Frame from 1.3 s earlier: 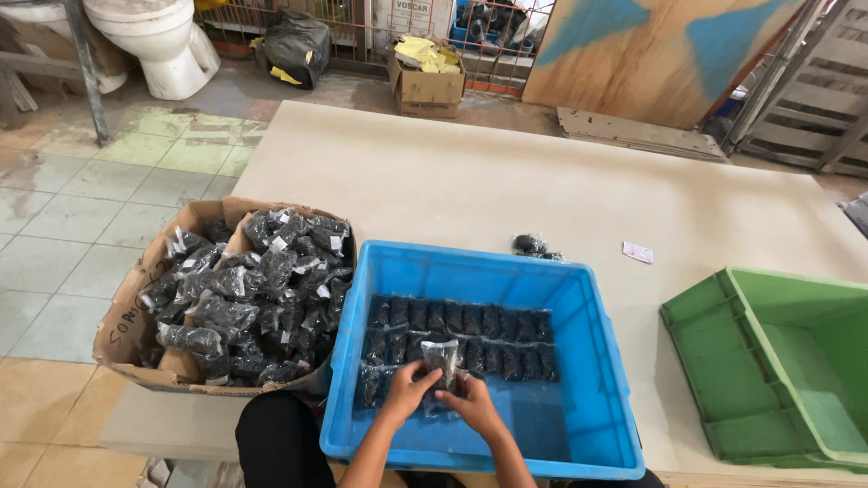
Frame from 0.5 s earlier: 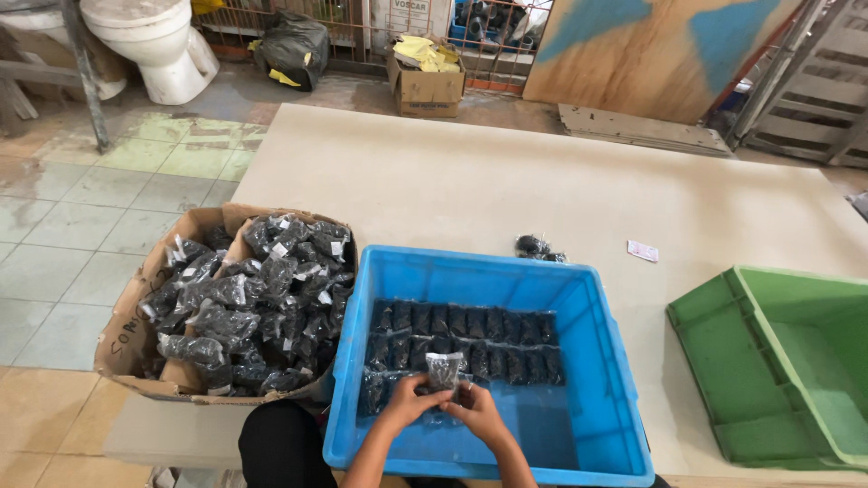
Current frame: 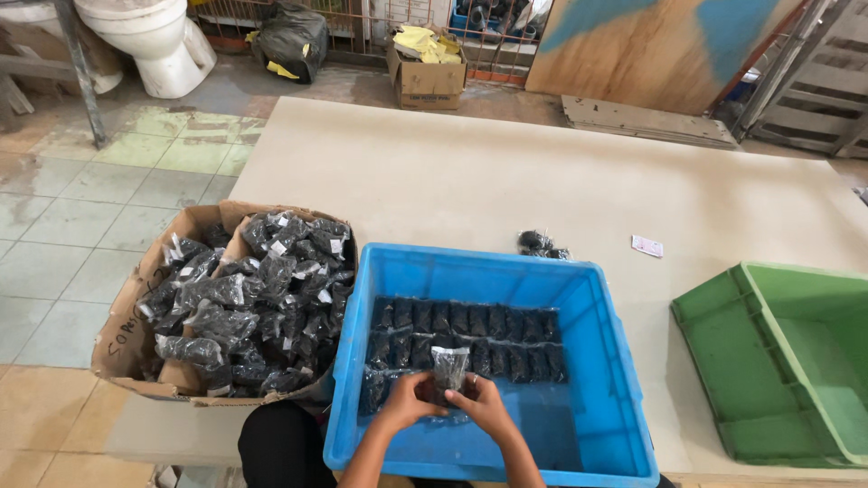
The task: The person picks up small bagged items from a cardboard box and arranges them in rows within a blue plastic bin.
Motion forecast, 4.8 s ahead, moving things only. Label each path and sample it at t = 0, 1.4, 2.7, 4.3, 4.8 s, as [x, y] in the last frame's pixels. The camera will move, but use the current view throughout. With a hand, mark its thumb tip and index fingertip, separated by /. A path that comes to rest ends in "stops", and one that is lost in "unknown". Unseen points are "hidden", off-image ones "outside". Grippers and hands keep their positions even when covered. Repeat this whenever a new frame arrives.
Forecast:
black item in clear plastic bag: [449, 370] [502, 382] [469, 403] stops
left hand: [454, 419]/[450, 385] [508, 381]/[516, 374] [483, 409]/[475, 393] [331, 327]/[312, 295] unknown
right hand: [446, 395]/[469, 404] [494, 406]/[492, 357] [479, 363]/[488, 355] [316, 313]/[298, 282] [308, 322]/[303, 277]

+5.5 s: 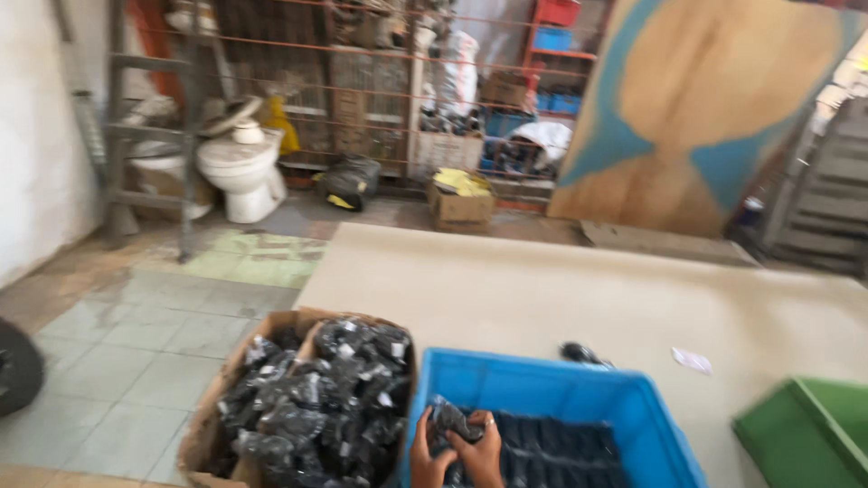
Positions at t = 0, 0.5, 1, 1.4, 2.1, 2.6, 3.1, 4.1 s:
black item in clear plastic bag: [450, 423] [524, 455] [516, 460] [523, 450] [517, 471] [517, 482] outside [523, 472]
left hand: [459, 460]/[434, 410] [527, 449]/[527, 447] [519, 458]/[519, 459] [519, 447]/[517, 447] [511, 454]/[512, 451] [513, 468]/[512, 469] [526, 475]/[526, 481] outside/[510, 460]
right hand: [449, 437]/[470, 430] [545, 459]/[543, 454] [511, 484]/[516, 466] [512, 471]/[527, 463] outside/[529, 461] [527, 471]/[522, 469] [533, 482]/[528, 483] [549, 473]/[543, 469]

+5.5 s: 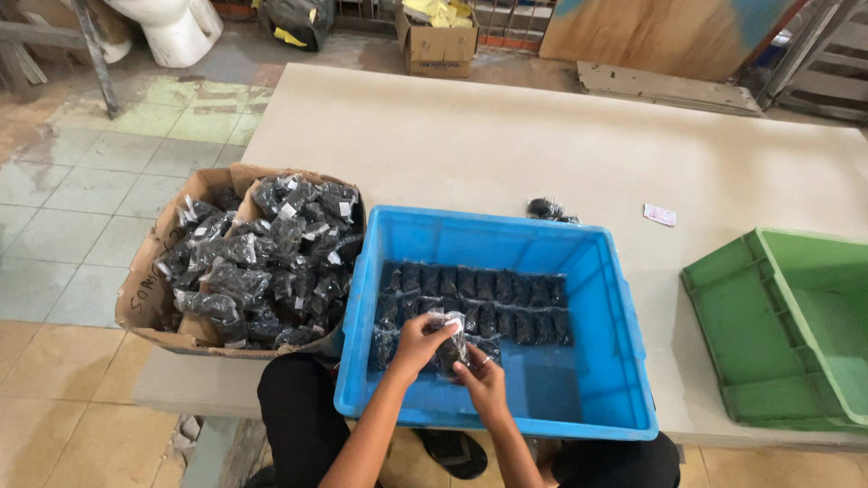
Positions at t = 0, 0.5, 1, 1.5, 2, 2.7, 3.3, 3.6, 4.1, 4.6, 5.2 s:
left hand: [457, 332]/[455, 333] [442, 315]/[453, 328] [439, 328]/[452, 320] [453, 329]/[450, 334] [444, 332]/[443, 326] [438, 315]/[432, 317] [448, 332]/[443, 322] [468, 348]/[466, 334] [462, 352]/[454, 330] [462, 334]/[457, 317] [468, 357]/[458, 342]
right hand: [455, 370]/[463, 348] [469, 359]/[457, 346] [462, 362]/[466, 349] [458, 369]/[457, 344] [467, 367]/[467, 350] [463, 364]/[471, 350] [474, 365]/[481, 354] [463, 340]/[464, 309] [455, 358]/[457, 331] [464, 341]/[461, 330] [464, 340]/[467, 320]

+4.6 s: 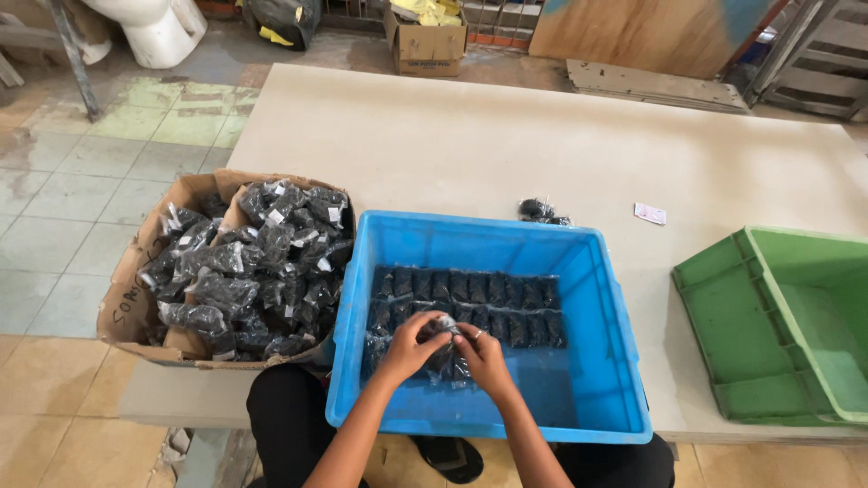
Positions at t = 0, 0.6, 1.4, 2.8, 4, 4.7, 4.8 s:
black item in clear plastic bag: [442, 338] [452, 335] [453, 346] [511, 344] [508, 347] hidden hidden
left hand: [453, 339]/[449, 322] [460, 362]/[450, 347] [457, 390]/[452, 375] [521, 371]/[505, 328] [510, 365]/[502, 337] [417, 323]/[417, 306] [393, 312]/[391, 286]
right hand: [456, 345]/[453, 334] [457, 343]/[459, 324] [448, 368]/[459, 326] [505, 347]/[506, 318] [510, 345]/[500, 328] [417, 327]/[408, 291] [392, 314]/[378, 275]

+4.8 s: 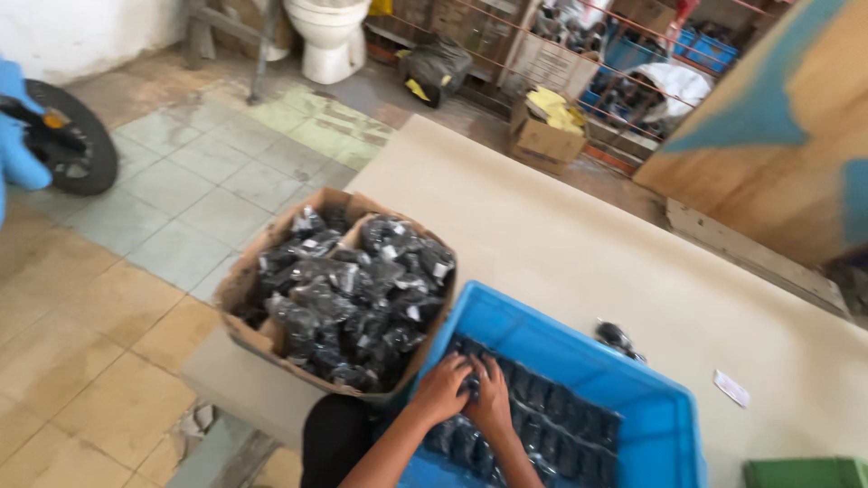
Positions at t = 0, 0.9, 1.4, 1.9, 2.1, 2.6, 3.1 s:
black item in clear plastic bag: [320, 301] [321, 302] [367, 323] [512, 402] [528, 436] [516, 443] [520, 453]
left hand: [470, 398]/[475, 369] [330, 323]/[304, 300] [389, 343]/[349, 314] [527, 414]/[525, 412] [546, 445]/[541, 448] [527, 429]/[522, 439] [530, 440]/[527, 443]
right hand: [467, 398]/[470, 355] [324, 320]/[337, 284] [368, 339]/[379, 329] [515, 430]/[521, 417] [543, 432]/[532, 438] [535, 439]/[523, 447] [537, 450]/[529, 447]

